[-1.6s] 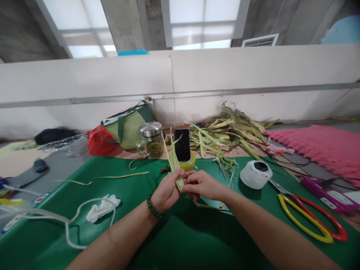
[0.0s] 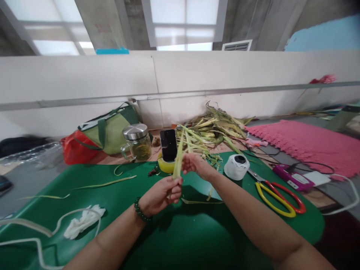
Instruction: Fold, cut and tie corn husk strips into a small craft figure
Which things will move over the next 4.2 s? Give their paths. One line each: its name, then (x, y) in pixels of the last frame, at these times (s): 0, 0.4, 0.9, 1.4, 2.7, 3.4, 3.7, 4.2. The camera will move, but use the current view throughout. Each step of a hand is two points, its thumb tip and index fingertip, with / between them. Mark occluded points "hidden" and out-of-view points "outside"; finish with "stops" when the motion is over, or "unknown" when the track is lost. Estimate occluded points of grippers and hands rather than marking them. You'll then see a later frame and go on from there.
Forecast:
bundle of corn husk strips: (178, 165) (152, 156) (151, 159) (164, 167) (163, 163) (157, 156) (148, 155) (150, 158)
pale green corn husk: hidden hidden (206, 125) (179, 147) (176, 163) (178, 149) (187, 143) (187, 143)
left hand: (182, 177)/(181, 183) (160, 163)/(158, 164) (166, 165)/(163, 167) (179, 177)/(176, 173) (171, 173)/(162, 176) (163, 160)/(166, 171) (157, 157)/(161, 166) (162, 160)/(166, 165)
right hand: (184, 155)/(177, 162) (201, 150)/(200, 147) (200, 139)/(200, 142) (178, 166)/(176, 167) (176, 175)/(179, 177) (179, 161)/(181, 166) (196, 137)/(198, 137) (193, 134)/(192, 133)

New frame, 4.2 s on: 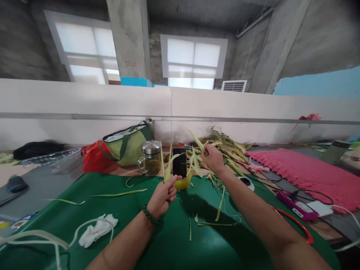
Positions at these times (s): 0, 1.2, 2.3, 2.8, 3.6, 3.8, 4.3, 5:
bundle of corn husk strips: (168, 171) (176, 175) (177, 179) (175, 177) (184, 182) stops
wide corn husk with long pointed tip: (199, 143) (184, 176) (186, 175) (187, 176) (185, 177) stops
left hand: (179, 173)/(180, 179) (186, 184)/(177, 191) (185, 193)/(178, 193) (185, 186)/(176, 190) (191, 192)/(183, 194) (193, 193)/(187, 192) (190, 193)/(186, 194) (188, 193)/(186, 197)
right hand: (203, 153)/(201, 153) (189, 187)/(193, 192) (191, 192)/(192, 195) (190, 188)/(193, 193) (190, 193)/(191, 197) stops

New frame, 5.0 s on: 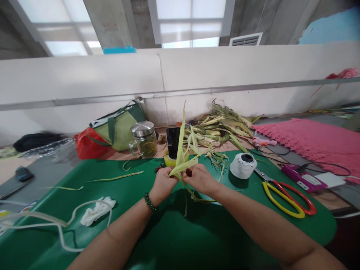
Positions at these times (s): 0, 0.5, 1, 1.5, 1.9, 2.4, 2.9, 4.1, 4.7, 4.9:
bundle of corn husk strips: (178, 167) (164, 158) (42, 151) (154, 154) (184, 159) (175, 167) (174, 170) (169, 169) stops
wide corn husk with long pointed tip: (181, 160) (169, 166) (34, 175) (155, 169) (184, 175) (203, 153) stops
left hand: (181, 175)/(179, 179) (171, 175)/(166, 177) (45, 142)/(48, 147) (170, 163)/(163, 169) (192, 175)/(186, 181) (180, 162)/(182, 177) (180, 162)/(183, 169) (174, 165)/(177, 168) (178, 166)/(178, 169) (178, 166)/(178, 169)
right hand: (183, 173)/(187, 180) (190, 165)/(190, 167) (198, 153)/(201, 154) (188, 162)/(187, 163) (187, 161)/(186, 166) (205, 146)/(206, 149) (180, 175)/(186, 181) (180, 185)/(180, 180) (177, 182)/(180, 186) (177, 183)/(180, 187)

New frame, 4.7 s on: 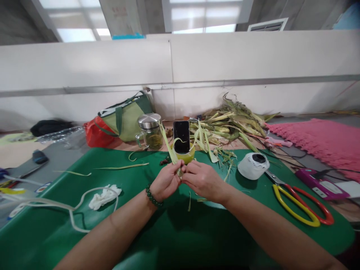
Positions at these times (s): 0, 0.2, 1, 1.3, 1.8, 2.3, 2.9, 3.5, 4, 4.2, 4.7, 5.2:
bundle of corn husk strips: (175, 161) (175, 161) (174, 159) (182, 157) (197, 166) (195, 159) (192, 167) (193, 167) (193, 166) stops
left hand: (184, 160)/(184, 164) (184, 160)/(184, 164) (184, 160)/(182, 166) (190, 165)/(185, 172) (197, 180)/(196, 186) (195, 168)/(192, 179) (194, 167)/(196, 177) (197, 174)/(198, 180) (198, 175)/(197, 178) (197, 173)/(197, 179) (196, 175)/(192, 180) (197, 179)/(195, 180)
right hand: (183, 177)/(186, 181) (182, 177)/(185, 182) (182, 180)/(189, 173) (184, 169)/(187, 166) (194, 154)/(196, 157) (188, 169)/(186, 165) (187, 163)/(193, 171) (187, 166)/(192, 168) (187, 169)/(193, 173) (186, 168)/(192, 172) (189, 168)/(193, 172) (188, 169)/(200, 173)

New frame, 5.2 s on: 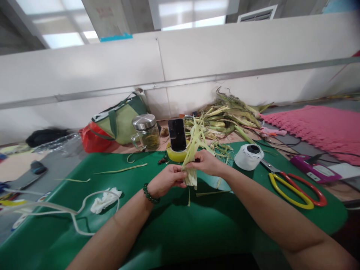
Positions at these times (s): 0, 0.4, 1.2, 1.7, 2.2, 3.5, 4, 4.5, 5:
bundle of corn husk strips: (191, 160) (190, 161) (190, 161) (190, 164) (189, 172) (187, 182) (181, 185) (178, 193) (177, 197)
left hand: (193, 175)/(192, 176) (192, 178)/(193, 177) (194, 178)/(193, 178) (195, 179)/(193, 182) (193, 171)/(194, 161) (188, 167)/(190, 166) (181, 158)/(179, 163) (186, 164)/(182, 170) (188, 166)/(189, 172)
right hand: (185, 166)/(196, 169) (185, 167)/(190, 170) (184, 167)/(190, 170) (184, 169)/(182, 170) (184, 176)/(189, 178) (182, 187)/(187, 185) (177, 189)/(184, 186) (182, 171)/(181, 165) (183, 162)/(187, 165)

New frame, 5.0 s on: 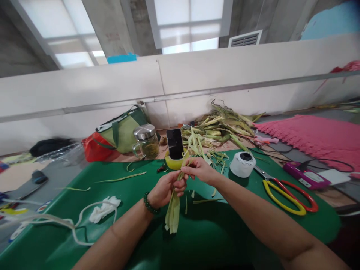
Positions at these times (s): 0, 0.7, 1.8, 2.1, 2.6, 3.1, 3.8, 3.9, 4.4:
bundle of corn husk strips: (174, 204) (169, 198) (175, 186) (169, 179) (167, 176) (166, 174) stops
left hand: (185, 173)/(186, 179) (187, 170)/(182, 180) (174, 162)/(173, 167) (161, 156)/(161, 160) (157, 156)/(158, 157) (154, 155)/(155, 157) stops
right hand: (180, 169)/(184, 172) (179, 167)/(183, 169) (176, 169)/(176, 169) (171, 184)/(175, 193) (174, 199)/(174, 188) (173, 201)/(168, 180) (175, 188)/(173, 189) (176, 188)/(175, 190) (179, 181)/(179, 179)

